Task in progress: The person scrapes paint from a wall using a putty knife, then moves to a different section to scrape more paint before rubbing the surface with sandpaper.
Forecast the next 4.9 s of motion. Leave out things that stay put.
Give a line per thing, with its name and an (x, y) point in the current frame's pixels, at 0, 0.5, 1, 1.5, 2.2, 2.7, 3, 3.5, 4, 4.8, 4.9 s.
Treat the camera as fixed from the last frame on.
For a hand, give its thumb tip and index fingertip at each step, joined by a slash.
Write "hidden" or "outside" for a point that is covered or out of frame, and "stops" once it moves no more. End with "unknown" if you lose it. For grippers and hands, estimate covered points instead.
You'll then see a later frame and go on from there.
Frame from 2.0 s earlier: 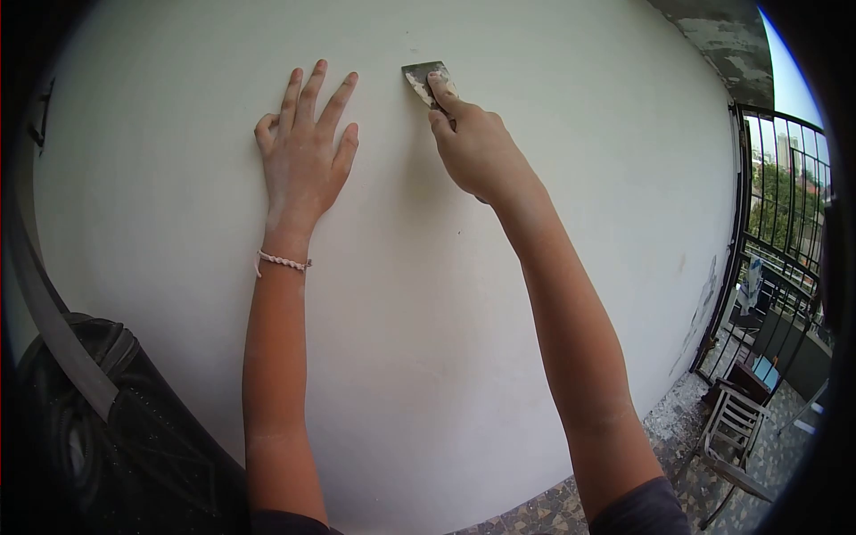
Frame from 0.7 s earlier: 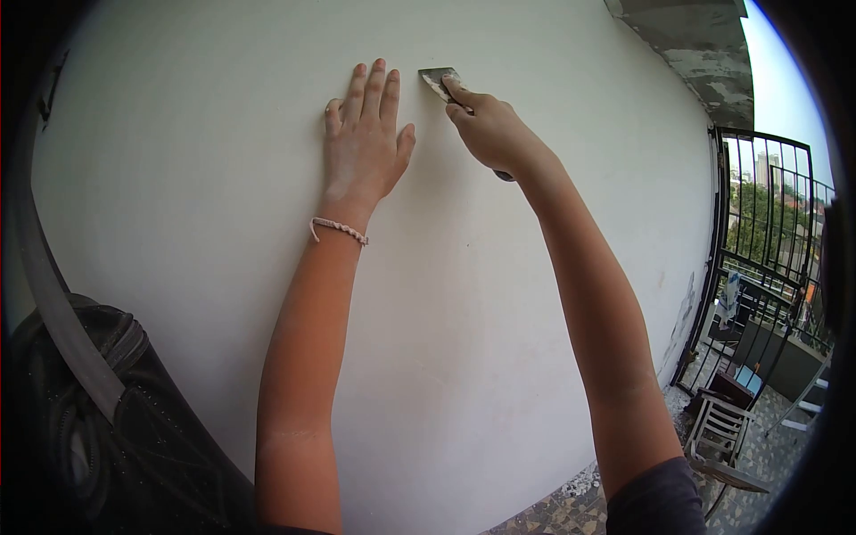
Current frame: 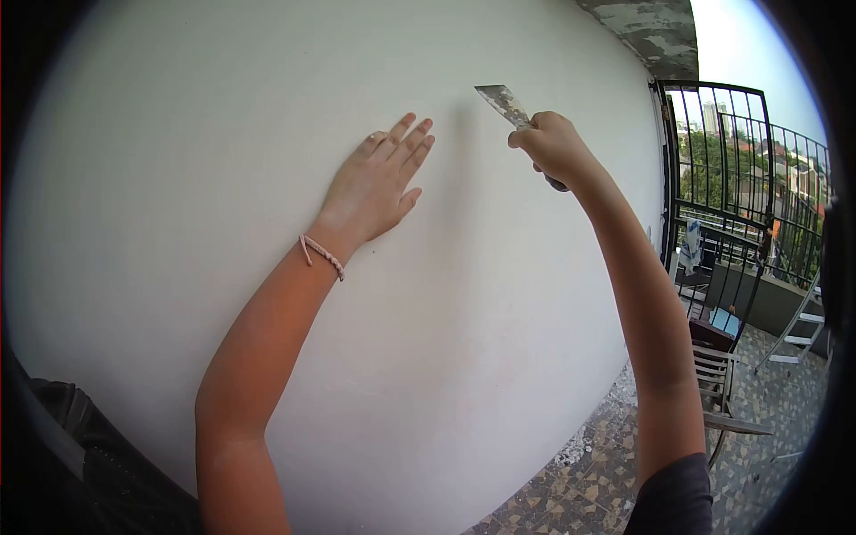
paint-stained putty knife: (519, 122) (651, 333) (659, 311) (621, 229) (598, 147) (577, 114) (571, 108) (563, 111) (561, 116) (618, 204) (634, 234)
left hand: (416, 185)/(428, 136) (467, 144)/(475, 105) (493, 202)/(501, 162) (489, 177)/(491, 139) (513, 205)/(536, 168) (506, 178)/(525, 145) (504, 170)/(520, 137) (506, 166)/(515, 136) unknown
right hand: (519, 142)/(531, 147) (653, 347)/(662, 326) (662, 309)/(671, 273) (623, 199)/(624, 192) (616, 118)/(617, 124) (585, 83)/(588, 87) (581, 77)/(582, 80) (569, 75)/(570, 79) (567, 81)/(569, 84) (609, 212)/(617, 204) (622, 240)/(630, 239)

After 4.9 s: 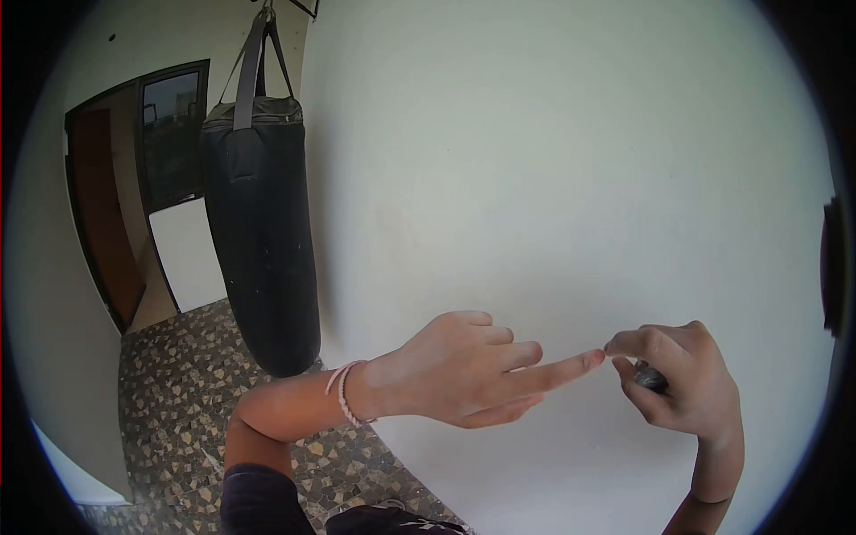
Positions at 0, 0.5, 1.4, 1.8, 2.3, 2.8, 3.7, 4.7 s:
paint-stained putty knife: (650, 377) (586, 472) (339, 452) outside hidden hidden outside outside
right hand: (631, 358)/(618, 350) (539, 457)/(524, 473) (344, 444)/(343, 430) (279, 534)/outside unknown

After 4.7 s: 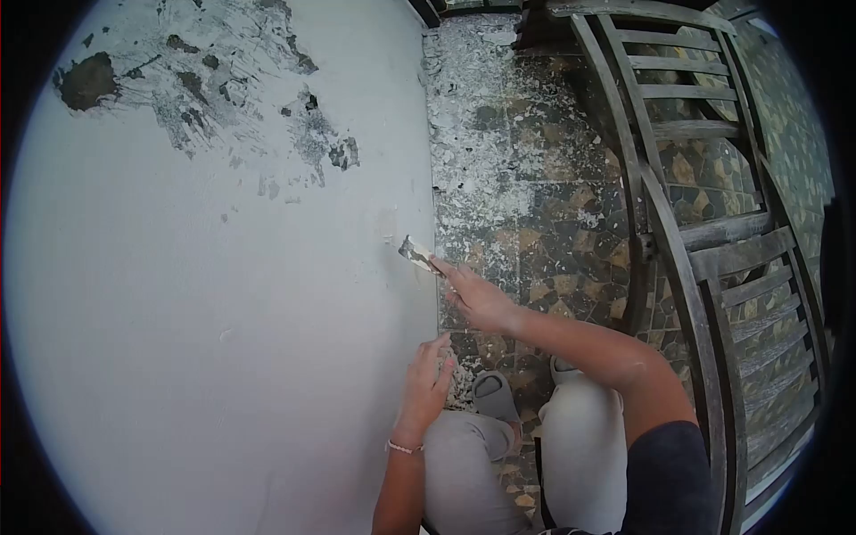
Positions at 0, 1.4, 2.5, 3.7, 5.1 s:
paint-stained putty knife: (429, 263) (413, 257) (418, 257) (436, 227) (440, 310)
left hand: (451, 361)/(448, 338) (441, 348)/(438, 333) (447, 353)/(449, 335) (442, 344)/(442, 326) (443, 347)/(434, 331)
right hand: (452, 294)/(434, 258) (434, 270)/(426, 259) (437, 268)/(434, 259) (450, 248)/(447, 235) (461, 322)/(450, 309)

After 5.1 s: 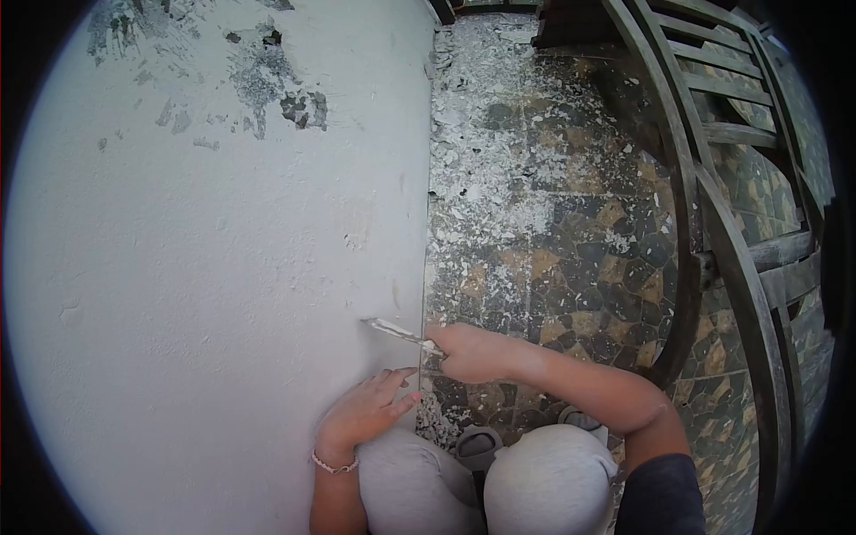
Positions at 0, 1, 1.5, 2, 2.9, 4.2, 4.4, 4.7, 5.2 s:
paint-stained putty knife: (420, 342) (453, 313) (434, 336) (338, 128) hidden hidden hidden hidden hidden
left hand: (418, 395)/(409, 370) (414, 395)/(406, 372) (414, 389)/(408, 368) (452, 371)/(437, 352) outside unknown
right hand: (447, 361)/(434, 342) (455, 339)/(455, 316) (432, 350)/(439, 341) (334, 140)/(350, 144) unknown

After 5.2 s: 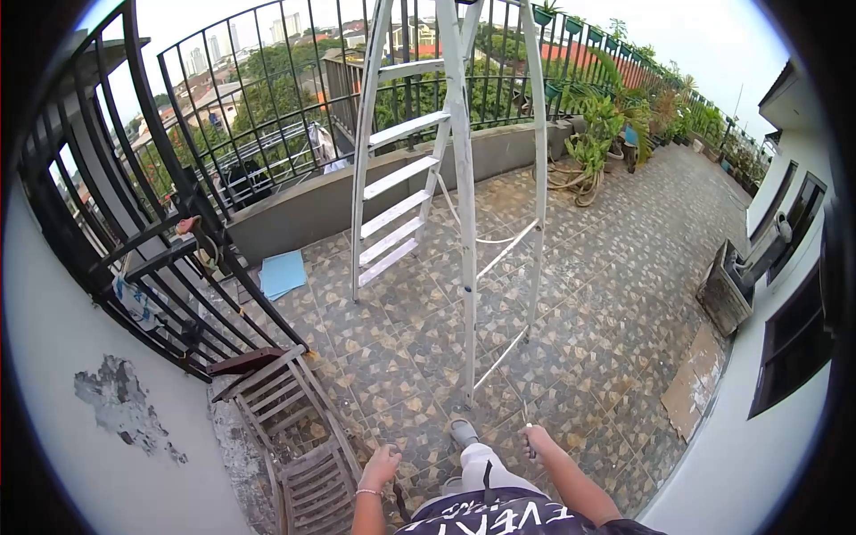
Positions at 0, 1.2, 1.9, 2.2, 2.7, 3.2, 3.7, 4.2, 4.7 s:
paint-stained putty knife: (528, 425) (318, 241) (315, 166) (314, 157) (294, 141) (305, 142) (303, 145) (271, 114) (271, 115)
left hand: (398, 456)/(393, 450) (273, 275)/(272, 277) (270, 162)/(271, 161) (257, 156)/(259, 155) (242, 106)/(248, 105) (244, 115)/(251, 115) (244, 118)/(253, 120) (247, 105)/(251, 109) (247, 106)/(251, 110)
right hand: (519, 431)/(523, 435) (316, 247)/(320, 248) (310, 170)/(313, 171) (310, 160)/(312, 161) (291, 145)/(292, 145) (302, 145)/(303, 145) (302, 147)/(305, 146) (275, 116)/(273, 113) (274, 117)/(272, 115)

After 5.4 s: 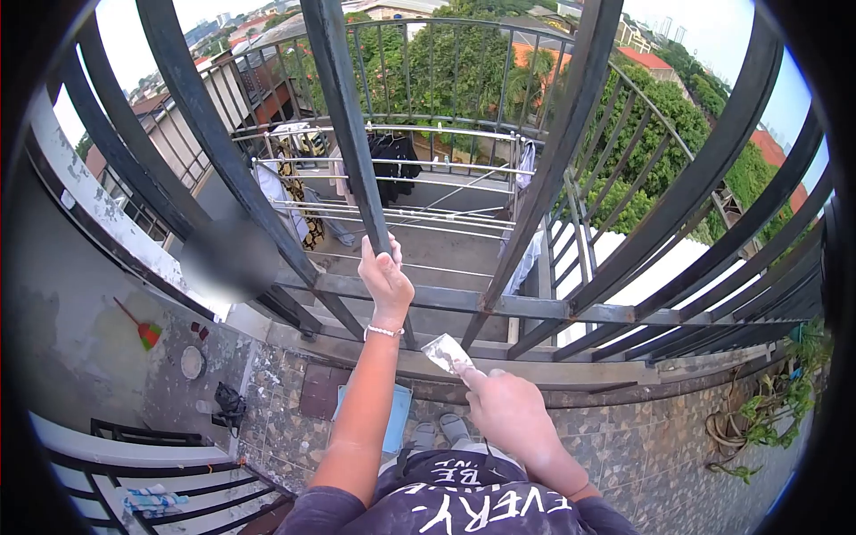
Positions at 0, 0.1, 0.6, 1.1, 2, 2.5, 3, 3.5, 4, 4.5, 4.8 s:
paint-stained putty knife: (461, 366) (473, 392) (532, 391) (532, 323) (535, 341) (528, 340) (501, 406) (290, 414) (171, 425) (158, 336) (129, 312)
left hand: (380, 249)/(388, 236) (394, 253)/(374, 242) (489, 332)/(473, 287) (487, 334)/(483, 296) (484, 337)/(480, 297) (510, 331)/(482, 293) (456, 401)/(441, 365) (302, 432)/(277, 410) (179, 456)/(167, 451) (166, 419)/(159, 423) (133, 400)/(127, 409)
right hand: (474, 398)/(466, 372) (491, 423)/(481, 394) (543, 413)/(536, 394) (544, 356)/(534, 329) (542, 372)/(532, 337) (531, 371)/(525, 334) (516, 430)/(508, 382) (304, 432)/(286, 398) (174, 435)/(170, 414) (159, 338)/(159, 329) (129, 312)/(131, 306)

